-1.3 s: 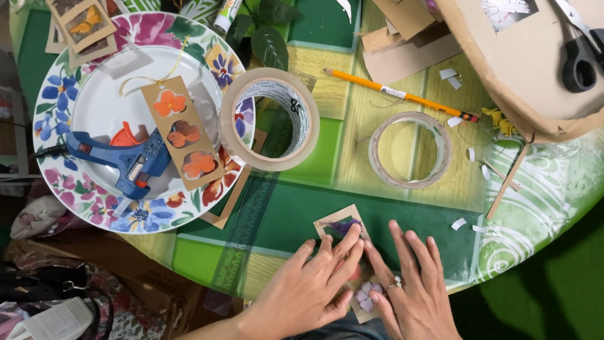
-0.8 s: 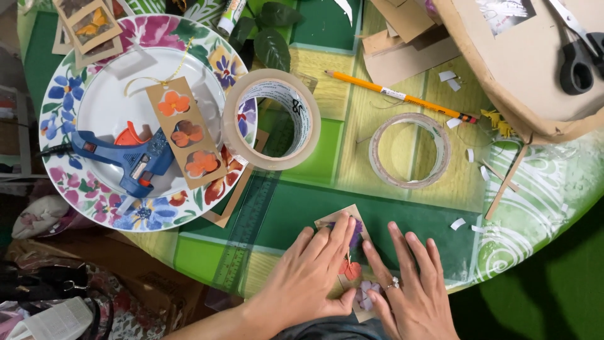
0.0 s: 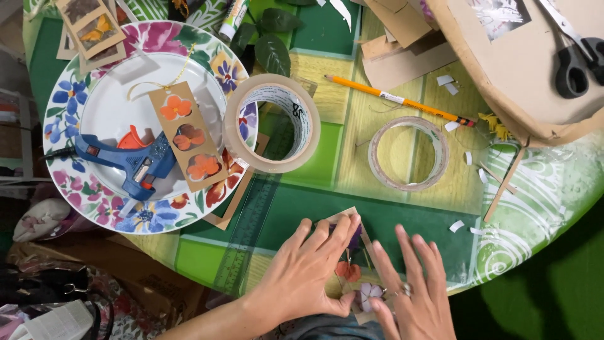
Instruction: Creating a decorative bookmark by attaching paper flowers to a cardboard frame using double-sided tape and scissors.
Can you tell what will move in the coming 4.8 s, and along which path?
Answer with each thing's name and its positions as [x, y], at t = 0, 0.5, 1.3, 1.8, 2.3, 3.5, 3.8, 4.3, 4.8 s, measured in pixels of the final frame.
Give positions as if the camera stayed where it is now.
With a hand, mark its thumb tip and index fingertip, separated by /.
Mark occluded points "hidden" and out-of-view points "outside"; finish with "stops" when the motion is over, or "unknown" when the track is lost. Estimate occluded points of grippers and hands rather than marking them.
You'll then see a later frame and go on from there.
cardboard frame bookmark with purple, orange and pink flowers: [352, 267] [357, 267] [366, 265] [359, 273] [357, 271] [397, 127] [388, 148] [366, 138] [359, 135]
left hand: [358, 292]/[354, 215] [358, 295]/[357, 216] [362, 312]/[357, 224] [362, 325]/[360, 245] [351, 321]/[357, 240] [381, 168]/[390, 168] [382, 174]/[391, 167] [378, 174]/[382, 159] [385, 175]/[385, 161]
right hand: [370, 300]/[372, 247] [381, 284]/[379, 233] [443, 311]/[442, 256] outside/[413, 290] [376, 327]/[386, 297] [402, 90]/[402, 86] [393, 116]/[376, 111] [363, 118]/[355, 98] [361, 136]/[355, 129]

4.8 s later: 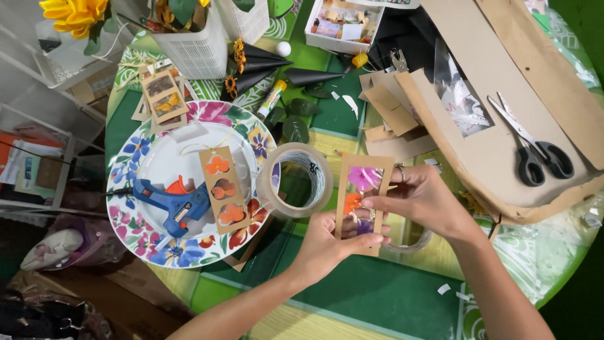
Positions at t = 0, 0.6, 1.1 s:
cardboard frame bookmark with purple, orange and pink flowers: [363, 205] [363, 198] [376, 200]
left hand: [382, 237]/[383, 226] [376, 236]/[379, 222] [365, 212]/[392, 211]
right hand: [365, 205]/[360, 200] [368, 196]/[367, 196] [397, 159]/[388, 171]

